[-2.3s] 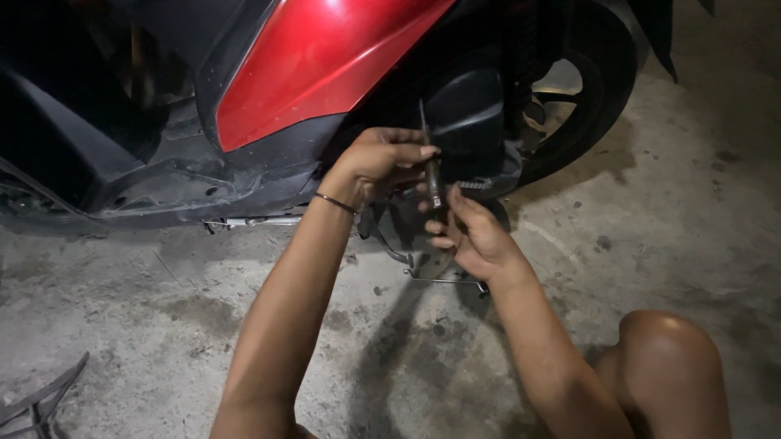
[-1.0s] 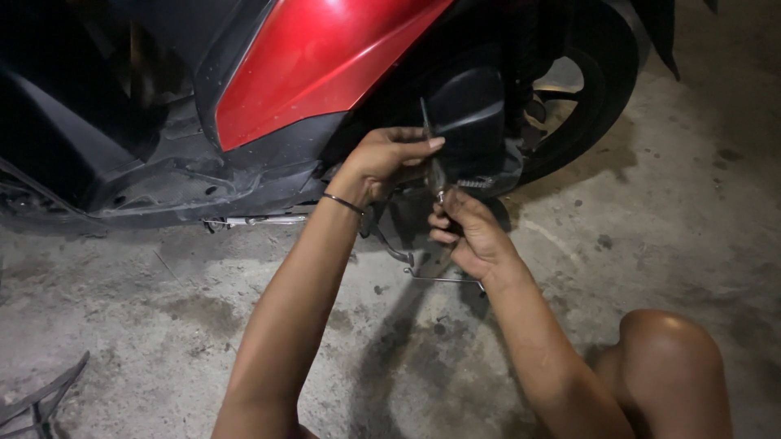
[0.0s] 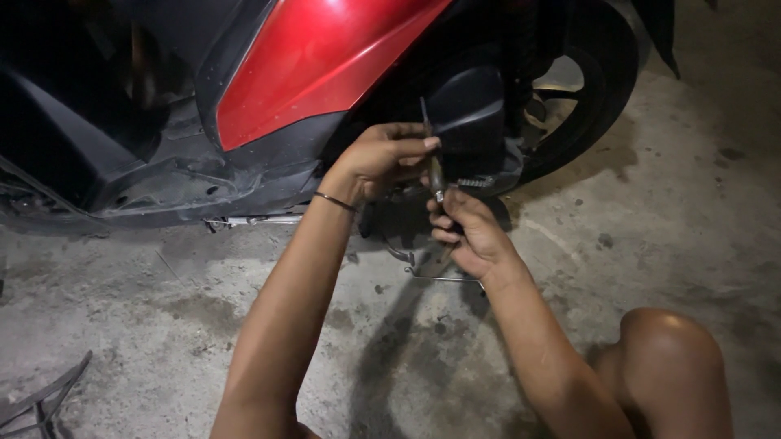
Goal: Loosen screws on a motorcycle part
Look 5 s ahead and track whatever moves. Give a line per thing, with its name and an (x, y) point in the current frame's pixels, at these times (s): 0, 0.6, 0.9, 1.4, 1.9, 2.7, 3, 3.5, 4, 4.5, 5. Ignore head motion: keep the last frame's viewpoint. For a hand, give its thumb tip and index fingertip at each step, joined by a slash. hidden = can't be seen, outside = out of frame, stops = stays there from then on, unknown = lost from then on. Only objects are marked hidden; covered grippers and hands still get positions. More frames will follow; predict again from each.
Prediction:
left hand: (440, 140)/(433, 130) (439, 139)/(431, 129) (432, 144)/(430, 128) (438, 138)/(429, 129) (442, 143)/(430, 132) (442, 138)/(429, 127) (449, 141)/(428, 129) (443, 141)/(431, 128) (443, 143)/(426, 135) (442, 145)/(425, 134) (430, 119)/(415, 111)

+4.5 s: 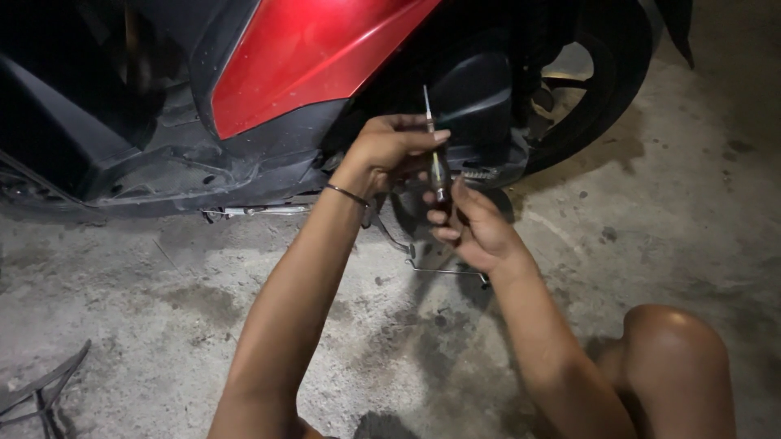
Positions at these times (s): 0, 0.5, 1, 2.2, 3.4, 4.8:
screwdriver with dark yellowish handle: (437, 161) (434, 159) (437, 160) (452, 214) (503, 198) (536, 187)
left hand: (446, 134)/(428, 123) (434, 107)/(419, 99) (425, 92)/(422, 82) (440, 151)/(437, 144) (485, 182)/(479, 188) (544, 158)/(520, 137)
right hand: (454, 175)/(438, 189) (442, 193)/(437, 187) (445, 190)/(447, 188) (447, 271)/(449, 235) (499, 257)/(493, 222) (547, 198)/(543, 206)

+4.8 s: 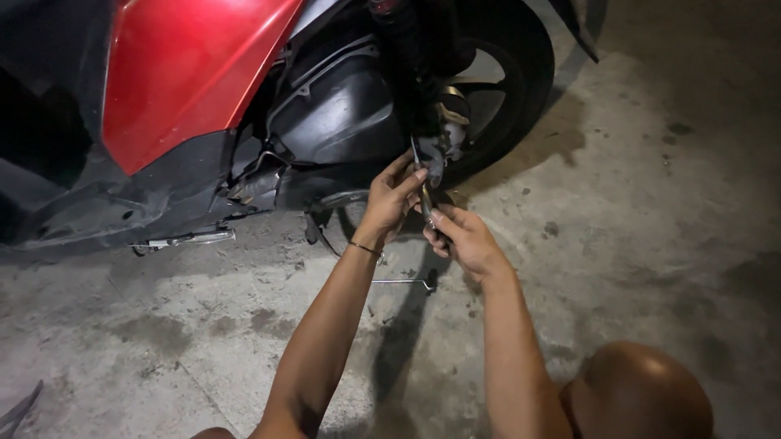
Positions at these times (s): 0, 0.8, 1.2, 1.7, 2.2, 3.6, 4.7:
screwdriver with dark yellowish handle: (426, 199) (425, 196) (425, 194) (429, 184) (429, 182) (427, 181) (429, 175)
right hand: (432, 210)/(431, 218) (430, 212)/(430, 218) (432, 211)/(431, 220) (439, 193)/(438, 203) (441, 191)/(433, 196) (431, 182)/(412, 187) (425, 187)/(417, 202)

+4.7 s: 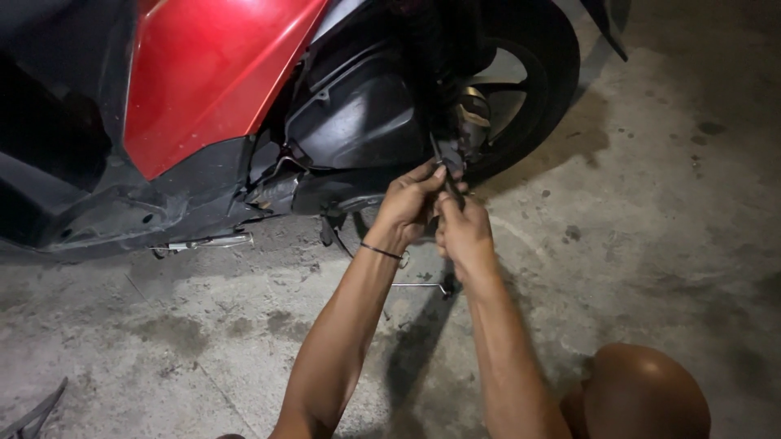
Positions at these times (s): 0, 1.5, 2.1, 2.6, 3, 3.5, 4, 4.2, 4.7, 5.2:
left hand: (448, 168)/(445, 158) (442, 179)/(435, 166) (446, 177)/(441, 164) (447, 177)/(435, 170) (450, 178)/(443, 167) (455, 178)/(442, 170) stops
right hand: (444, 194)/(435, 209) (449, 211)/(447, 219) (462, 206)/(456, 207) (454, 205)/(442, 208) (448, 207)/(443, 226) (463, 207)/(459, 218) (462, 209)/(455, 208) (459, 207)/(456, 218) (448, 205)/(440, 214) (455, 205)/(442, 208)

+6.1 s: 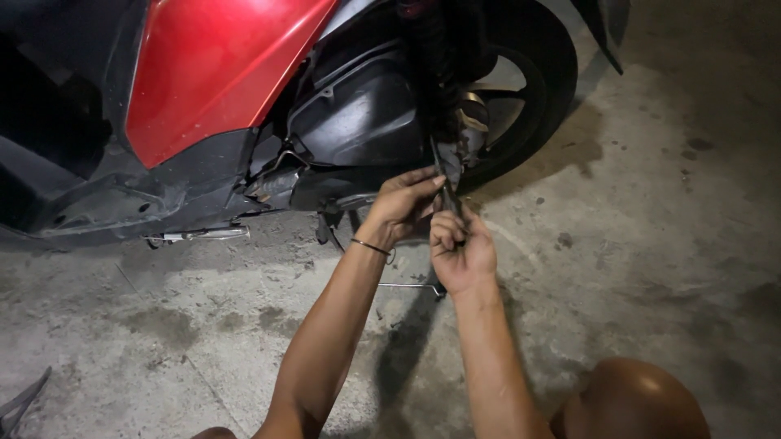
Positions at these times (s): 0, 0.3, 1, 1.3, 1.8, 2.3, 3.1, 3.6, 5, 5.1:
right hand: (463, 208)/(445, 200) (455, 205)/(441, 203) (459, 206)/(456, 216) (452, 204)/(448, 210) (447, 202)/(447, 215) (466, 207)/(462, 217) (458, 198)/(449, 206) (461, 201)/(441, 195) (463, 204)/(463, 213) (462, 204)/(458, 208)

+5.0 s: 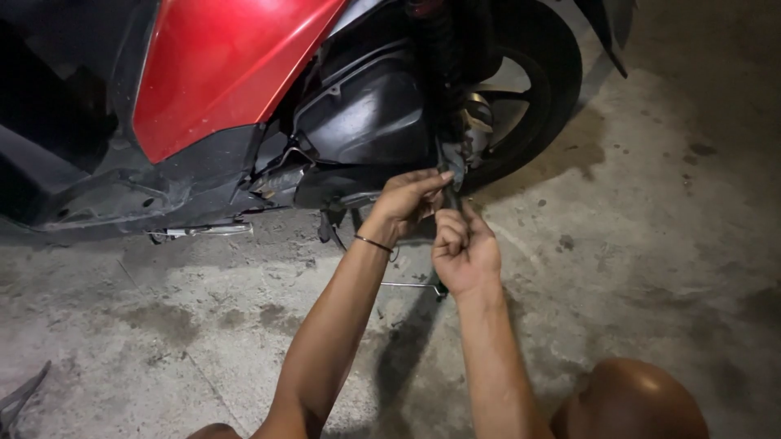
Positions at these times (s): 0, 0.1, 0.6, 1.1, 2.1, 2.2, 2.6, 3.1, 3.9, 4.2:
right hand: (468, 203)/(468, 213) (466, 204)/(463, 208) (450, 203)/(443, 208) (447, 206)/(449, 219) (456, 199)/(454, 215) (456, 200)/(454, 215) (457, 195)/(449, 211) (465, 193)/(452, 213) (441, 186)/(429, 203) (450, 194)/(440, 206)

